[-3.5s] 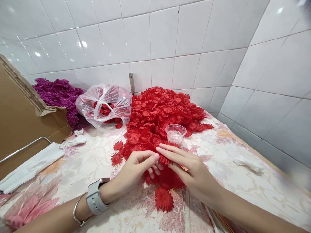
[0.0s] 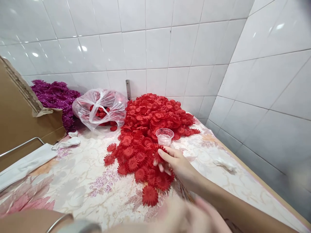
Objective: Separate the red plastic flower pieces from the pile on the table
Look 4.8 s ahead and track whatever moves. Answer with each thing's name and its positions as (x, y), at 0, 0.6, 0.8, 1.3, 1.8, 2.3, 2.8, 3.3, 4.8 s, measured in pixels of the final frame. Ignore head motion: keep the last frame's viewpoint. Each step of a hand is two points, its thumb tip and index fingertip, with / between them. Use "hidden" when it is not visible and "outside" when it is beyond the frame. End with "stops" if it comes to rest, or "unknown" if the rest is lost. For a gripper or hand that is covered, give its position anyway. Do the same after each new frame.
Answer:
stack of red plastic flower pieces: (162, 151) (158, 157) (155, 157) (152, 155) (157, 150) (155, 152) (154, 153) (157, 152) (154, 154)
right hand: (156, 150)/(161, 161) (152, 156)/(159, 165) (151, 155)/(158, 167) (153, 154)/(151, 159) (156, 149)/(156, 153) (151, 155)/(155, 163) (152, 155)/(155, 163) (152, 156)/(162, 164) (154, 158)/(155, 160)

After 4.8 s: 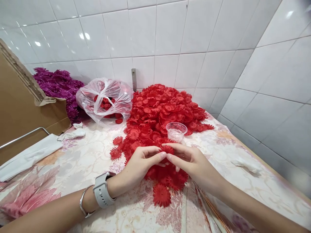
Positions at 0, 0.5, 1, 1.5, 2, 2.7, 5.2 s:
stack of red plastic flower pieces: (166, 150) (170, 153) (166, 157) (169, 148) (175, 145) (165, 147) (150, 140)
left hand: (168, 154)/(168, 160) (171, 159)/(171, 154) (168, 157)/(166, 159) (164, 149)/(156, 152) (150, 137)/(145, 138) (161, 150)/(159, 156) (152, 139)/(152, 142)
right hand: (166, 155)/(166, 156) (167, 155)/(183, 160) (163, 160)/(172, 167) (169, 149)/(170, 154) (173, 142)/(171, 145) (166, 149)/(168, 153) unknown

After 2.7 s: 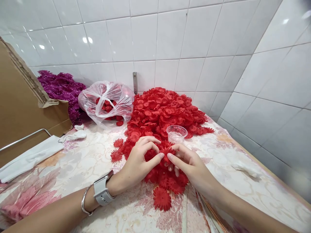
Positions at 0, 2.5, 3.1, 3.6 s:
stack of red plastic flower pieces: (166, 150) (151, 143) (150, 137) (158, 143)
left hand: (162, 153)/(160, 159) (153, 142)/(153, 145) (149, 138)/(148, 141) (156, 149)/(162, 148)

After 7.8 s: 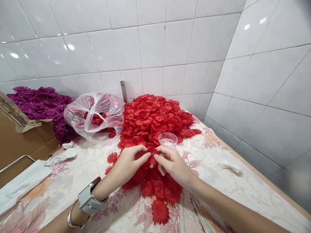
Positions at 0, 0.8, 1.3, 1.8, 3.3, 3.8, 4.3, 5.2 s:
stack of red plastic flower pieces: (152, 152) (153, 160) (151, 158) (151, 156) (148, 160) (154, 160) stops
left hand: (151, 153)/(150, 158) (153, 162)/(155, 161) (153, 161)/(151, 163) (148, 161)/(142, 160) (148, 158)/(144, 159) (152, 160)/(148, 157) (147, 156)/(145, 160) (149, 158)/(150, 159)
right hand: (152, 155)/(154, 160) (149, 158)/(160, 161) (150, 157)/(154, 165) (152, 154)/(157, 159) (148, 161)/(152, 162) (149, 160)/(159, 162) (151, 154)/(157, 160) (150, 158)/(155, 162)

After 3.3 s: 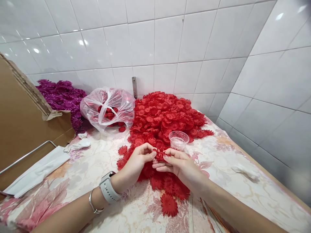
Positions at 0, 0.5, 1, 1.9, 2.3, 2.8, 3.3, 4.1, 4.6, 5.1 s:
stack of red plastic flower pieces: (160, 155) (166, 156) (163, 153) (164, 154) (165, 158) (161, 155) (164, 153) (160, 156) (163, 153) (164, 154)
left hand: (160, 154)/(155, 154) (164, 156)/(160, 152) (159, 151)/(157, 155) (161, 154)/(162, 154) (164, 160)/(164, 160) (159, 153)/(157, 157) (156, 149)/(156, 150) (163, 157)/(156, 158) (158, 160)/(154, 156) (150, 144)/(148, 140)
right hand: (161, 156)/(164, 158) (161, 155)/(170, 158) (164, 150)/(169, 156) (163, 153)/(167, 158) (159, 162)/(170, 165) (162, 153)/(161, 158) (164, 151)/(163, 152) (160, 155)/(160, 160) (166, 153)/(167, 158) (165, 149)/(165, 154)

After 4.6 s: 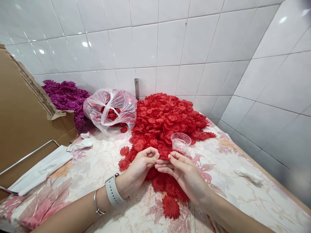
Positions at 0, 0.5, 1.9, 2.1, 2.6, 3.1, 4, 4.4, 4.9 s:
stack of red plastic flower pieces: (165, 154) (166, 155) (158, 158) (159, 162) (151, 145) (164, 162) hidden hidden hidden
left hand: (160, 162)/(156, 157) (152, 145)/(150, 142) (166, 160)/(150, 164) (167, 167)/(152, 167) (155, 144)/(144, 150) (165, 161)/(152, 165) (122, 134)/(124, 130) (126, 137)/(125, 132) (126, 137)/(125, 133)
right hand: (168, 154)/(169, 159) (167, 151)/(167, 155) (161, 163)/(158, 162) (161, 165)/(163, 168) (175, 148)/(175, 152) (168, 158)/(172, 165) (171, 162)/(163, 162) (169, 174)/(159, 175) (167, 174)/(159, 178)

